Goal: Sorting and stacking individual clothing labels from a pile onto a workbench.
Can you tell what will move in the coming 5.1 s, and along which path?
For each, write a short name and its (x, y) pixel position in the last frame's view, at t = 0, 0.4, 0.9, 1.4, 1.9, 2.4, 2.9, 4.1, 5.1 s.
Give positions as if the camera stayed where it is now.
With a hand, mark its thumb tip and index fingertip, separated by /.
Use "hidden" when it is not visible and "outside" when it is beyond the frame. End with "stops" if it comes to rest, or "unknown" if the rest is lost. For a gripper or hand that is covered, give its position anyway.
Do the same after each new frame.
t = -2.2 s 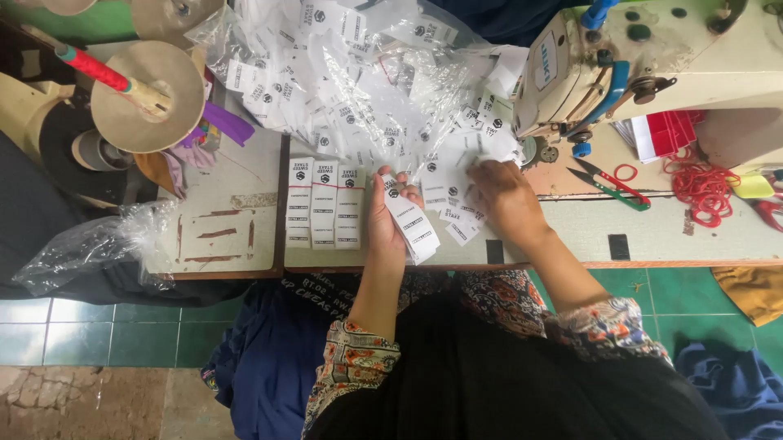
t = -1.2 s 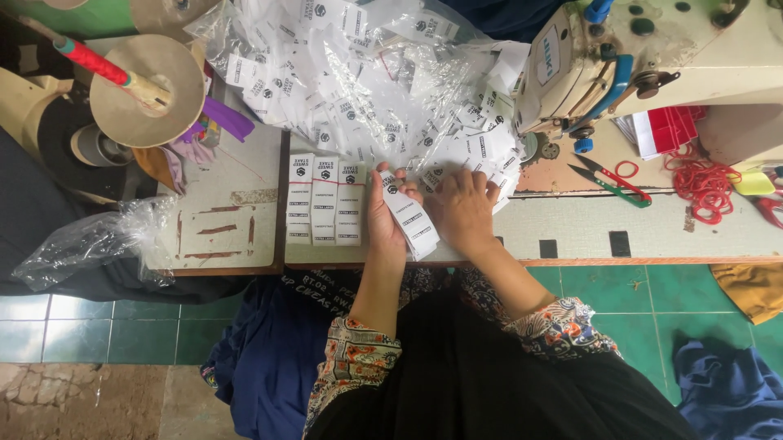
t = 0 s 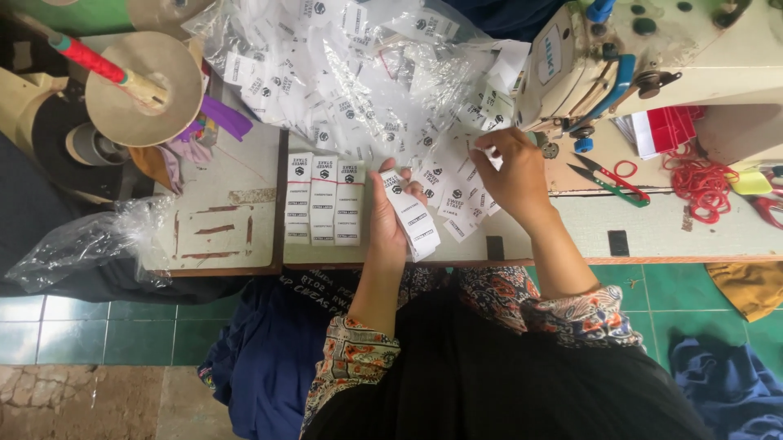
white printed clothing label: hidden hidden (470, 172) (399, 200) (404, 209) (407, 212) (407, 214) hidden hidden
white printed clothing label: hidden hidden hidden hidden hidden hidden (480, 158) (405, 204) (413, 214)
left hand: (373, 172)/(390, 163) (373, 172)/(388, 164) (364, 173)/(386, 165) (353, 178)/(387, 161) (364, 171)/(385, 161) (367, 172)/(383, 164) (360, 175)/(386, 166) (361, 173)/(386, 165) (372, 173)/(391, 165)
right hand: (477, 152)/(480, 145) (463, 177)/(475, 158) (455, 184)/(453, 158) (422, 206)/(415, 194) (424, 224)/(420, 211) (470, 160)/(463, 146) (468, 155)/(462, 157) (397, 233)/(402, 207) (466, 151)/(469, 147)

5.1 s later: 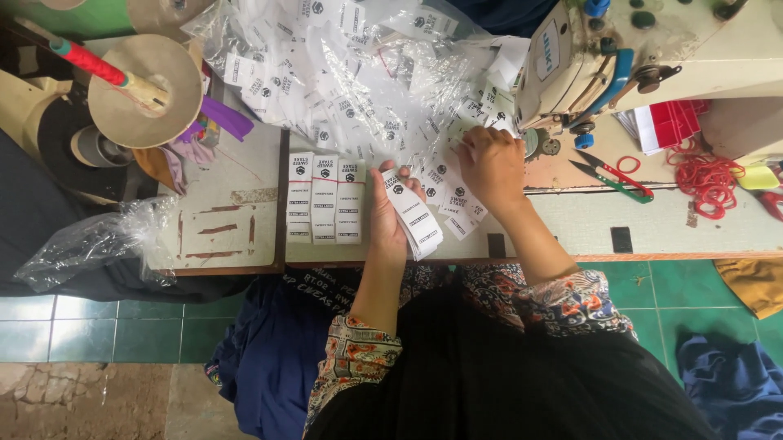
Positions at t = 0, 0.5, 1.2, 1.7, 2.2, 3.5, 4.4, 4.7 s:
white printed clothing label: hidden (411, 175) (405, 209) (405, 209) (406, 210) hidden hidden hidden
white printed clothing label: hidden hidden hidden hidden hidden (411, 194) (414, 215) (413, 215)
right hand: (465, 149)/(468, 145) (429, 189)/(413, 171) (422, 224)/(416, 208) (428, 241)/(415, 215) (427, 241)/(415, 219) (433, 193)/(422, 183) (440, 192)/(441, 181) (479, 168)/(478, 148)

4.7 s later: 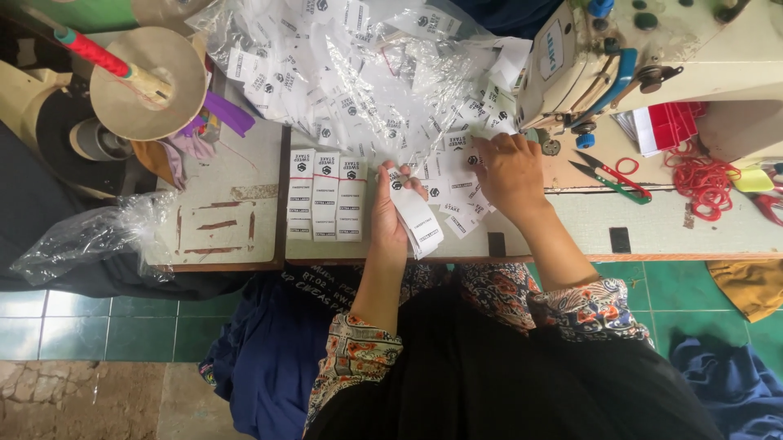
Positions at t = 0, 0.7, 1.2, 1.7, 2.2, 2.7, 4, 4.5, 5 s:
white printed clothing label: (475, 163) (430, 223) (413, 213) (412, 214) (412, 214) (412, 214) hidden hidden hidden
white printed clothing label: hidden hidden hidden (458, 176) (458, 176) (458, 176) (458, 176) (457, 180) (439, 185)
right hand: (481, 168)/(480, 148) (424, 184)/(400, 186) (426, 136)/(415, 117) (480, 181)/(479, 161) (476, 190)/(484, 173) (475, 195)/(475, 177) (474, 138)/(480, 141) (458, 192)/(477, 186) (440, 185)/(443, 184)

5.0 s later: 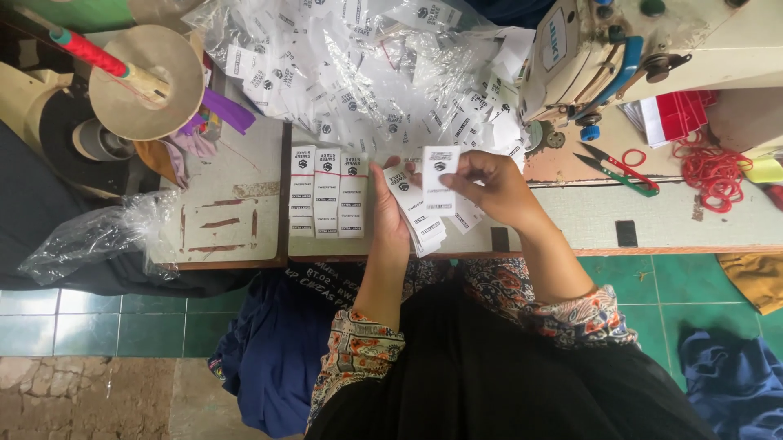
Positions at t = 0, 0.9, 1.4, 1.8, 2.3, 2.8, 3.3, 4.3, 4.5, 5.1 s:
stack of white clothing labels: (415, 211) (408, 200) (410, 199) (410, 197) (414, 196) (410, 203) stops
white printed clothing label: (440, 181) (406, 194) (409, 195) (410, 194) (414, 196) (410, 203) (415, 205) hidden hidden hidden
white printed clothing label: hidden hidden hidden hidden hidden (502, 182) (506, 183) (399, 190) (404, 197) (409, 203)
left hand: (374, 163)/(397, 156) (370, 167)/(385, 151) (367, 165)/(386, 153) (371, 164)/(384, 153) (368, 163)/(386, 149) (377, 163)/(385, 152) (382, 163)/(388, 153) (360, 166)/(385, 148) (358, 167)/(385, 148) (369, 166)/(385, 151)
right hand: (442, 181)/(445, 180) (412, 258)/(411, 195) (411, 241)/(405, 195) (409, 238)/(411, 190) (432, 203)/(429, 192) (497, 182)/(501, 167) (498, 180)/(498, 179) (412, 188)/(409, 170) (408, 183)/(411, 164) (479, 164)/(479, 158)

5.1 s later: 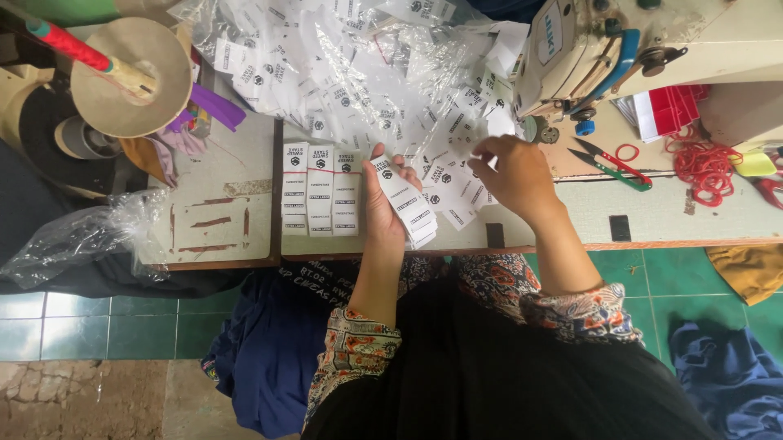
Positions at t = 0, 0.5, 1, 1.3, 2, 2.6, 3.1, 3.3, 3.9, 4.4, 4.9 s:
white printed clothing label: hidden hidden hidden (468, 179) (400, 194) (407, 201) (410, 203) (410, 202) hidden hidden hidden
white printed clothing label: hidden hidden hidden hidden hidden hidden (465, 192) (470, 187) (401, 191) (401, 197) (407, 202)
left hand: (364, 163)/(379, 147) (364, 163)/(380, 150) (369, 162)/(384, 151) (373, 160)/(385, 152) (358, 166)/(381, 150) (375, 158)/(381, 150) (381, 162)/(382, 153) (375, 161)/(382, 152) (353, 168)/(382, 151) (357, 163)/(381, 149) (370, 159)/(383, 151)
right hand: (475, 160)/(475, 154) (467, 190)/(472, 178) (462, 185)/(467, 174) (466, 189)/(467, 181) (407, 186)/(415, 183) (473, 184)/(470, 176) (465, 197)/(460, 186) (471, 188)/(465, 181) (425, 192)/(419, 184) (416, 204)/(416, 193) (424, 201)/(429, 179)

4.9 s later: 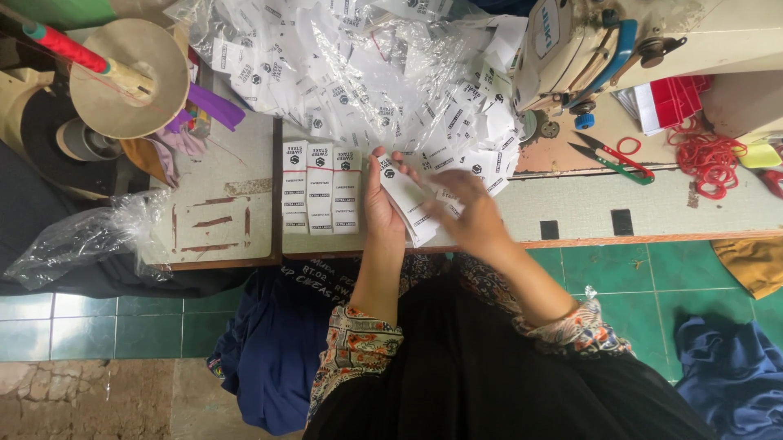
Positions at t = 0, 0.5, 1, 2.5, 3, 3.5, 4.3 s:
white printed clothing label: (478, 169) (471, 177) (474, 177) (410, 198) stops
right hand: (423, 199)/(428, 177) (453, 171)/(471, 173) (460, 173)/(466, 180) (486, 159)/(494, 147) (447, 151)/(446, 131) (448, 137)/(445, 131) (487, 140)/(481, 132)

